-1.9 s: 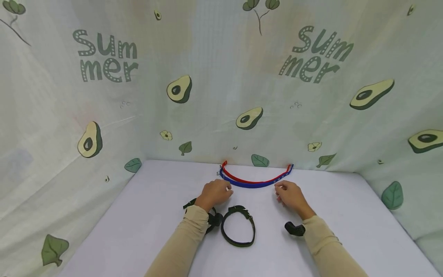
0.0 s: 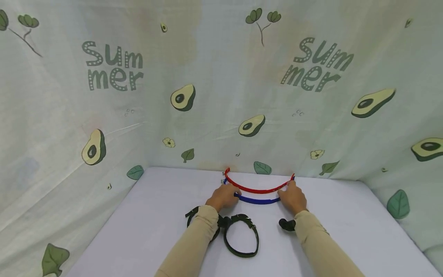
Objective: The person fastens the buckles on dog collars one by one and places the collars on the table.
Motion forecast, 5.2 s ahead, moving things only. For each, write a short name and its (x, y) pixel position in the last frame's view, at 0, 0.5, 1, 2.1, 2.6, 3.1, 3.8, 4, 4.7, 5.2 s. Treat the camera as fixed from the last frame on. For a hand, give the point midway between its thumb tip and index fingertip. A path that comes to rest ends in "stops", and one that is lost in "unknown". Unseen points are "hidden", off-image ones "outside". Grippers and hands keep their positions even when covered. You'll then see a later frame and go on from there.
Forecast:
blue dog collar: (258, 202) (259, 202) (259, 202) (258, 214) (260, 219) (260, 221) (257, 227) stops
left hand: (240, 200) (236, 199) (238, 195) (238, 198) (239, 193) (233, 190) (233, 185) (231, 186) stops
right hand: (288, 192) (288, 195) (286, 196) (284, 197) (291, 195) (291, 196) (284, 198) (282, 198) (281, 198) (277, 199)

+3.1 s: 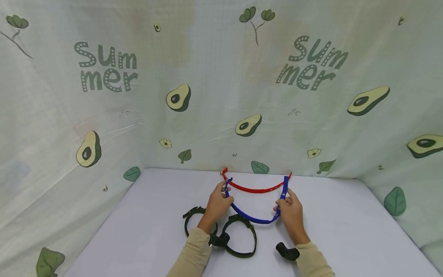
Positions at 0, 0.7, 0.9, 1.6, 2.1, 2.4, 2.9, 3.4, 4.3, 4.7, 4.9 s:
blue dog collar: (258, 221) (255, 227) (254, 227) (253, 228) (252, 228) (253, 230) (252, 237) stops
left hand: (230, 191) (230, 185) (228, 186) (227, 188) (226, 186) (229, 188) (233, 191) (238, 191) (244, 192) stops
right hand: (288, 196) (281, 197) (280, 198) (278, 198) (275, 199) (273, 197) (265, 202) (261, 205) stops

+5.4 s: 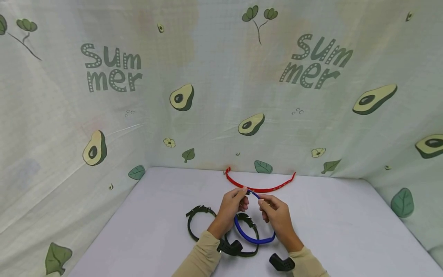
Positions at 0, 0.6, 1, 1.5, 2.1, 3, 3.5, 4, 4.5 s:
blue dog collar: (256, 241) (257, 243) (257, 244) (258, 247) (257, 239) (259, 236) (259, 230) (259, 223) (261, 224)
left hand: (249, 194) (253, 197) (254, 193) (258, 196) (250, 190) (258, 196) stops
right hand: (260, 201) (258, 202) (258, 201) (258, 202) (260, 204) (268, 201) (267, 197) (267, 196) (268, 194)

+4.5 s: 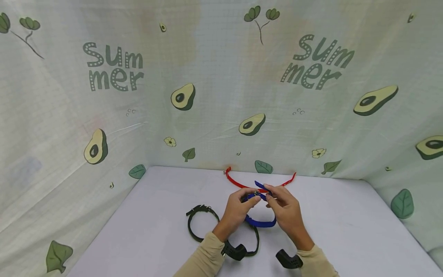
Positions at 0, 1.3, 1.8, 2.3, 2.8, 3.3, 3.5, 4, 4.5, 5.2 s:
blue dog collar: (261, 224) (261, 229) (259, 226) (261, 222) (262, 221) (262, 223) (263, 224) (262, 220) (263, 218) (263, 208)
left hand: (261, 196) (266, 199) (257, 192) (254, 189) (248, 187) (250, 188) (253, 189) (248, 186) (245, 186) (251, 188)
right hand: (268, 193) (275, 200) (262, 198) (266, 199) (266, 196) (267, 194) (266, 194) (266, 196) stops

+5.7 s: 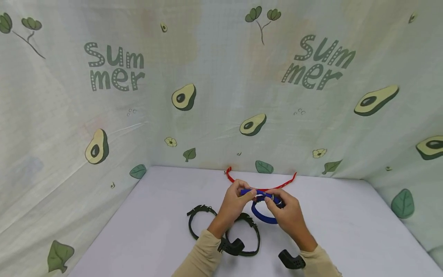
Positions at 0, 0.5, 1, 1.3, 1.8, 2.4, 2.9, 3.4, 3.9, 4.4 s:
blue dog collar: (267, 219) (264, 234) (265, 229) (265, 229) (265, 229) (265, 233) (262, 234) (259, 232) stops
left hand: (256, 193) (264, 196) (268, 196) (268, 194) (265, 194) (269, 197) (265, 198) (259, 189) stops

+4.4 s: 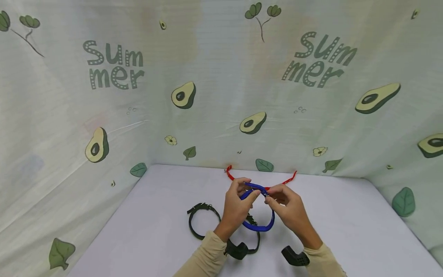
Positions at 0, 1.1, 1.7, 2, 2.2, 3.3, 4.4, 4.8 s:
left hand: (258, 188) (265, 197) (263, 195) (263, 194) (263, 194) (264, 194) (259, 192) (258, 191)

